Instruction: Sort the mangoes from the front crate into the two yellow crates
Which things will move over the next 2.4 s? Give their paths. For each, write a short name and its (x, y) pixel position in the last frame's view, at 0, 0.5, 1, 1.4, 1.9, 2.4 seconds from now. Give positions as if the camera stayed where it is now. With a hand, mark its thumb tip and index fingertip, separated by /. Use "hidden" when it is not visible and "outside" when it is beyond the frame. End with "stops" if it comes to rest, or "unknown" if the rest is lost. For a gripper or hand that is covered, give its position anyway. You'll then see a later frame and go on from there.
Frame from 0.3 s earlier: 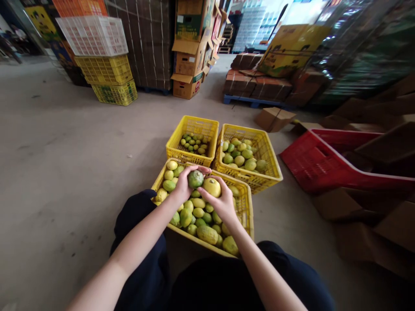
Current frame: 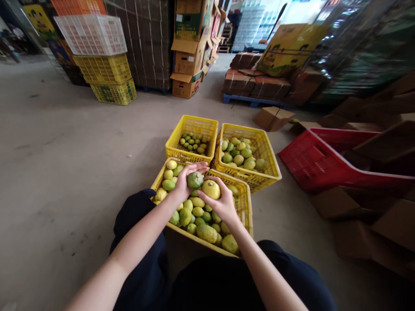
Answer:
left hand: (196, 166)/(201, 162) (194, 164)/(200, 161) (188, 163)/(197, 160) (188, 165)/(195, 165) (189, 164)/(199, 160) (191, 162)/(203, 162)
right hand: (197, 191)/(204, 182) (196, 192)/(203, 182) (208, 177)/(207, 177) (216, 176)/(204, 177) (214, 173)/(206, 178) (202, 194)/(205, 179)

